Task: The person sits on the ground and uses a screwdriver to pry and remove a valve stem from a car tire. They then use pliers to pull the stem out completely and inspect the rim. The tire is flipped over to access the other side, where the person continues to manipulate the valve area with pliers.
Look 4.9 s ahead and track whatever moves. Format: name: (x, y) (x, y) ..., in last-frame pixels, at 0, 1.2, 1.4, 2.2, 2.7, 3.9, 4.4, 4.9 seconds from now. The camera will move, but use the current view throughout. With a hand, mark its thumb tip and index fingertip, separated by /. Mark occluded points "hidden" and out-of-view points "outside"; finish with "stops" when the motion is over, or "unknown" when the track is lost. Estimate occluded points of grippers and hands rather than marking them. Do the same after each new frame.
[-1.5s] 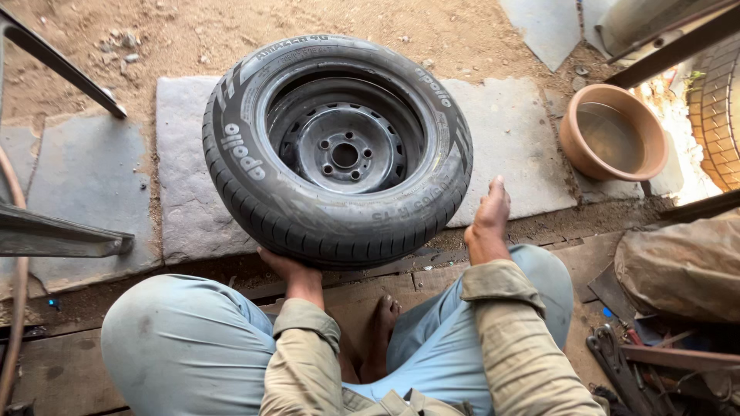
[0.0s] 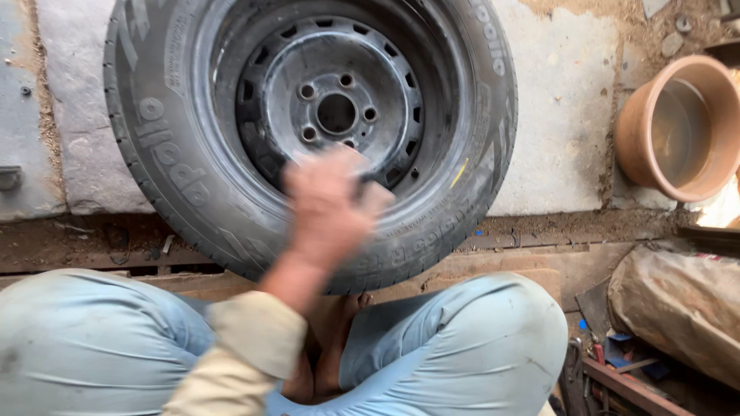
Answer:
red-handled pliers: hidden (569, 175) (552, 202) (539, 191) (487, 181) (493, 230) (464, 310) (488, 266)
left hand: (373, 194)/(361, 173) (427, 272)/(398, 200) (410, 227)/(392, 192) (413, 188)/(411, 161) (414, 182)/(411, 120) (447, 230)/(447, 195) (433, 271)/(449, 204) (420, 264)/(437, 190)
right hand: (589, 277)/(588, 274) (571, 224)/(558, 207) (530, 226)/(526, 205) (524, 208)/(524, 187) (482, 217)/(479, 193) (487, 221)/(479, 217) (448, 300)/(451, 303) (520, 265)/(517, 260)

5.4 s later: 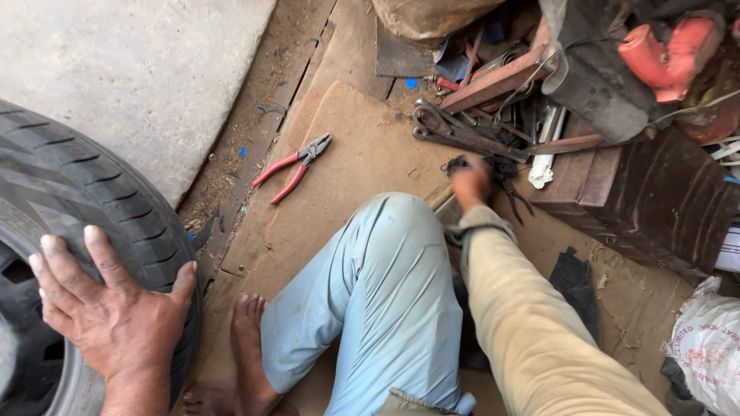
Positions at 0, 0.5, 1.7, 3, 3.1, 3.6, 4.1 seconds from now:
black Apollo tire on steel rim: (64, 277) (64, 277) (64, 277) outside outside outside outside
dark T-handled screwdriver tool: hidden (493, 177) hidden (96, 189) (95, 179) (97, 190) (97, 186)
left hand: (194, 269)/(89, 232) (183, 269)/(83, 246) (201, 231)/(122, 190) (133, 246)/(119, 251) (133, 245)/(118, 250) stops
right hand: (459, 164)/(468, 152) (477, 183)/(493, 184) (470, 127)/(483, 117) (113, 208)/(103, 185) (116, 200)/(111, 177) (112, 208)/(103, 183) (109, 204)/(107, 183)

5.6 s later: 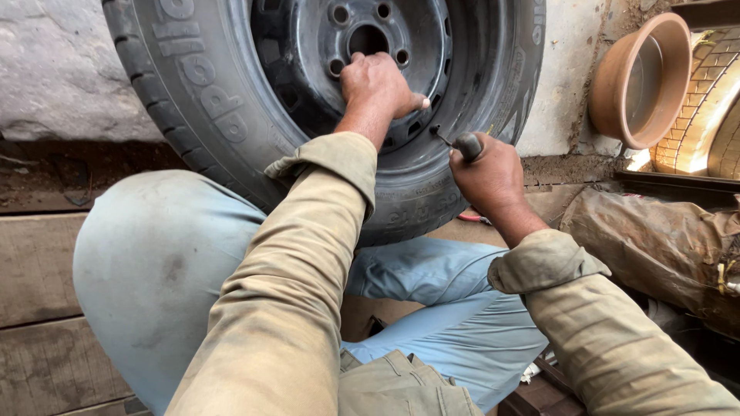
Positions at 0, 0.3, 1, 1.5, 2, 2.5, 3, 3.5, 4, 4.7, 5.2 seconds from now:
black Apollo tire on steel rim: (341, 69) (339, 77) (338, 77) (337, 81) (333, 81) (336, 90) (329, 81) (339, 28) (349, 36) (341, 50) (336, 55)
dark T-handled screwdriver tool: (465, 146) (467, 145) (467, 142) (465, 140) (461, 140) (478, 138) (470, 137) (458, 136) (469, 146) (474, 156) (468, 156)
left hand: (430, 107)/(376, 77) (429, 105)/(377, 74) (430, 107)/(376, 70) (440, 130)/(386, 31) (438, 130)/(384, 33) (436, 129)/(384, 36) (430, 120)/(385, 36) (448, 132)/(402, 31) (440, 136)/(400, 29) (439, 140)/(404, 28) (437, 142)/(402, 29)
right hand: (453, 151)/(459, 146) (457, 148)/(459, 145) (454, 146)/(455, 143) (453, 145)/(451, 142) (451, 150)/(453, 144) (464, 153)/(469, 145) (459, 154)/(463, 146) (473, 159)/(468, 151) (467, 159)/(470, 159) (464, 161)/(468, 161) (460, 161)/(465, 160)

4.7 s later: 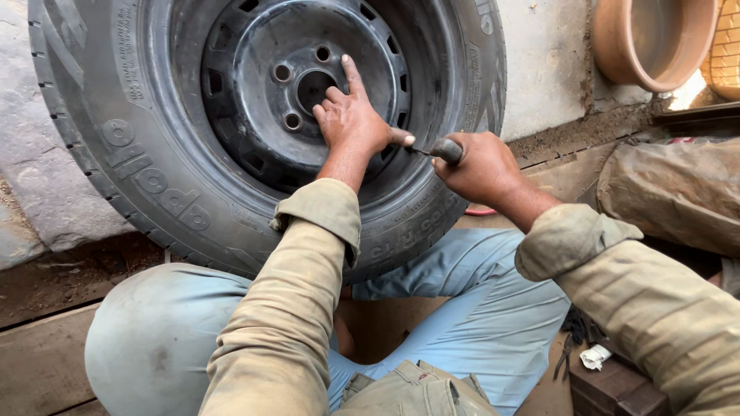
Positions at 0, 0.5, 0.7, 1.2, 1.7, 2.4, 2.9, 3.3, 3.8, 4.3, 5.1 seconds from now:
black Apollo tire on steel rim: (283, 98) (280, 105) (279, 108) (282, 112) (293, 113) (285, 112) (281, 108) stops
dark T-handled screwdriver tool: (443, 151) (437, 153) (436, 155) (431, 164) (436, 157) (461, 132) (464, 111) (467, 102) (465, 100) (461, 92) (460, 99)
left hand: (409, 144)/(339, 55) (408, 146)/(337, 56) (408, 145)/(338, 57) (410, 144)/(340, 61) (413, 136)/(346, 68) (410, 134)/(341, 67) (393, 143)/(342, 68) (392, 138)/(341, 66) (399, 131)/(339, 61) (402, 134)/(340, 64) (393, 137)/(338, 64)
right hand: (433, 159)/(439, 157) (430, 160)/(437, 157) (430, 162)/(433, 155) (433, 168)/(430, 160) (446, 161)/(437, 154) (453, 151)/(454, 141) (449, 135)/(449, 135) (451, 125)/(452, 127) stops

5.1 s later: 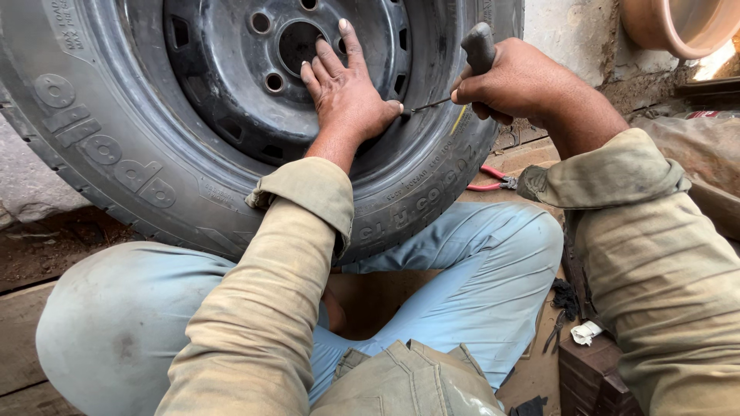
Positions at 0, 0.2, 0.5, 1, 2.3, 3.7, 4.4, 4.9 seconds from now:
black Apollo tire on steel rim: (266, 72) (266, 73) (269, 77) (268, 81) (270, 82) (257, 45) (308, 47) (255, 73)
dark T-handled screwdriver tool: (474, 67) (472, 65) (471, 65) (467, 53) (477, 81) (572, 292) (459, 342) (529, 246)
left hand: (397, 109)/(336, 21) (395, 107)/(336, 20) (396, 107)/(336, 22) (404, 111)/(333, 27) (390, 117)/(332, 27) (401, 123)/(333, 44) (426, 174)/(378, 139) (499, 188)/(505, 134)
right hand: (457, 96)/(458, 98) (456, 94)/(458, 97) (456, 93)/(459, 96) (452, 90)/(457, 91) (463, 106)/(461, 102) (511, 230)/(520, 204) (442, 290)/(447, 276) (499, 231)/(494, 222)

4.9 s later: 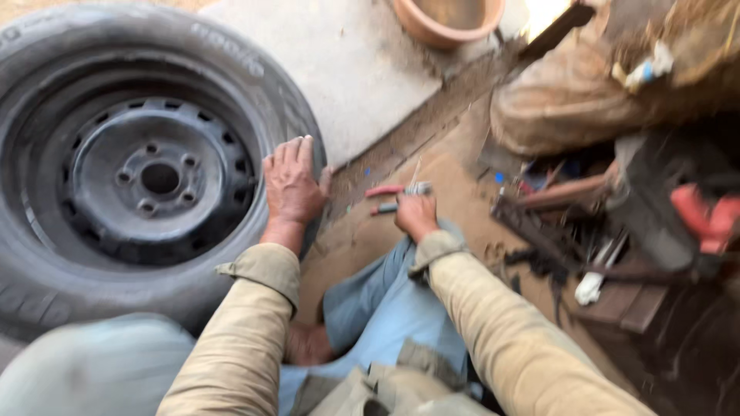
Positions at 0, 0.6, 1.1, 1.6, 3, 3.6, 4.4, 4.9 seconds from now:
black Apollo tire on steel rim: (145, 176) (145, 176) (145, 176) (145, 176) (170, 186) stops
dark T-handled screwdriver tool: (393, 206) (353, 110) (322, 94) (322, 94) hidden hidden hidden hidden
left hand: (334, 174)/(312, 138) (341, 144)/(327, 117) (323, 138)/(308, 113) (322, 137)/(312, 117) (260, 167)/(211, 152) stops
right hand: (406, 212)/(402, 206) (378, 138)/(365, 126) unknown

